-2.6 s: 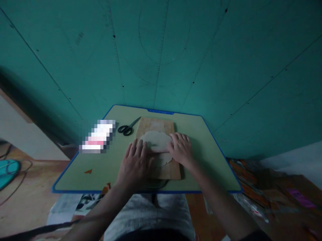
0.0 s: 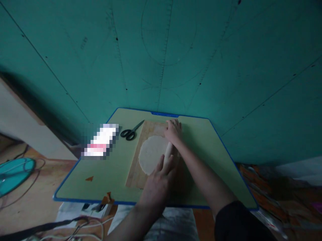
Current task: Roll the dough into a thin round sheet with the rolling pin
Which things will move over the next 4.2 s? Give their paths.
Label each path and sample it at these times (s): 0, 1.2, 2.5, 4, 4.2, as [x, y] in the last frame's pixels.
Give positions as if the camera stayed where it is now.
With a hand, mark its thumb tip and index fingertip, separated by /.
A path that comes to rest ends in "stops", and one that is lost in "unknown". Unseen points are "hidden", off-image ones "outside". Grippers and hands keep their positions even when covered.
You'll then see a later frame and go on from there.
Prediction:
wooden rolling pin: [168, 156] [152, 149] [148, 145] [147, 151] [147, 148]
left hand: [167, 177]/[179, 165] [128, 150]/[124, 150] [123, 150]/[123, 151] [123, 156]/[121, 159] [121, 158]/[121, 159]
right hand: [167, 128]/[165, 123] [171, 124]/[178, 135] [177, 124]/[183, 132] [164, 131]/[171, 141] [165, 123]/[172, 132]

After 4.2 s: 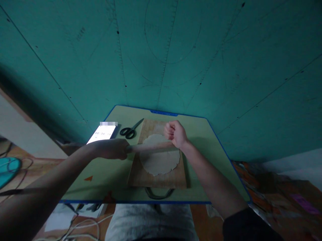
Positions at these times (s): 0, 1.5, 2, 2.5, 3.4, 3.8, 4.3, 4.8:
wooden rolling pin: [148, 147] [146, 153] [148, 158] [149, 161] [144, 169] [140, 171] [140, 165] [154, 181]
right hand: [166, 122]/[173, 131] [170, 123]/[176, 132] [164, 128]/[171, 137] [161, 141]/[167, 150] [158, 134]/[161, 143] [146, 138]/[140, 133] [142, 134]/[137, 129] [171, 165]/[165, 152]

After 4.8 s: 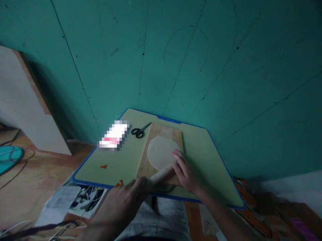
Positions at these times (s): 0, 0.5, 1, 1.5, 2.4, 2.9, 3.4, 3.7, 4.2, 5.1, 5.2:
wooden rolling pin: [159, 177] [165, 167] [158, 172] [160, 181] [158, 166] [171, 153] [172, 153] [174, 156] [176, 163] [173, 149] [173, 149]
left hand: [140, 190]/[145, 187] [150, 202]/[155, 182] [163, 213]/[157, 184] [166, 229]/[167, 192] [134, 185]/[145, 170] [156, 141]/[157, 142] [164, 142]/[163, 137] [164, 145]/[164, 135] [164, 156]/[164, 144] [165, 147]/[165, 145] [166, 145]/[166, 142]
right hand: [175, 164]/[170, 153] [174, 136]/[169, 142] [148, 133]/[147, 139] [145, 137]/[141, 134] [172, 146]/[166, 139] [188, 148]/[186, 152] [188, 150]/[189, 157] [188, 156]/[189, 161] [192, 163]/[190, 169] [184, 141]/[185, 146] [182, 139]/[183, 145]

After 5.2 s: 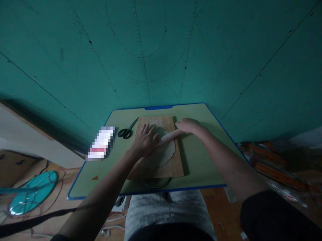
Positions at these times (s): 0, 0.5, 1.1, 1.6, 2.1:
wooden rolling pin: [168, 139] [169, 143] [174, 146] [169, 140] [171, 141]
left hand: [157, 138]/[158, 134] [166, 147]/[163, 135] [177, 163]/[174, 146] [169, 161]/[170, 141] [178, 162]/[178, 142]
right hand: [175, 124]/[179, 130] [174, 125]/[174, 129] [180, 129]/[179, 133] [165, 116]/[166, 114] [166, 117]/[167, 115]

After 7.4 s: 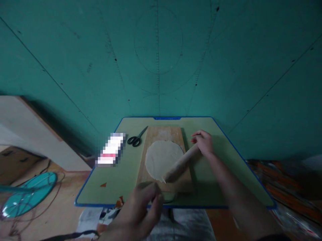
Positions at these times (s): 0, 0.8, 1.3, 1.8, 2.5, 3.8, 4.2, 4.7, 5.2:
wooden rolling pin: [184, 161] [188, 147] [188, 145] [186, 141] [163, 150] [156, 144] stops
right hand: [195, 137]/[192, 135] [200, 134]/[198, 136] [198, 135]/[199, 140] [195, 131]/[196, 136] [180, 144]/[180, 149] [165, 127]/[164, 125] [164, 121]/[164, 121] stops

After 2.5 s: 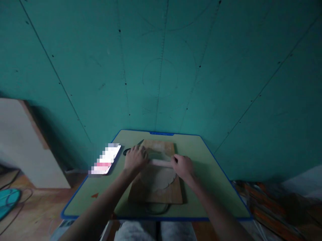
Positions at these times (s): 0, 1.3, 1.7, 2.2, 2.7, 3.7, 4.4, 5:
wooden rolling pin: [157, 163] [151, 157] [151, 155] [151, 154] [152, 155] [148, 172] [157, 175] [166, 166]
left hand: [145, 152]/[144, 152] [142, 139]/[139, 141] [142, 134]/[140, 138] [144, 135]/[141, 138] [144, 139]/[142, 142] [150, 165]/[145, 168] [163, 184]/[157, 167] [172, 160]/[171, 152]
right hand: [173, 158]/[173, 163] [160, 141]/[160, 139] [160, 136]/[160, 136] [158, 133]/[157, 133] [159, 134]/[158, 134] [159, 162]/[159, 158] [169, 193]/[168, 173] [186, 184]/[184, 171]

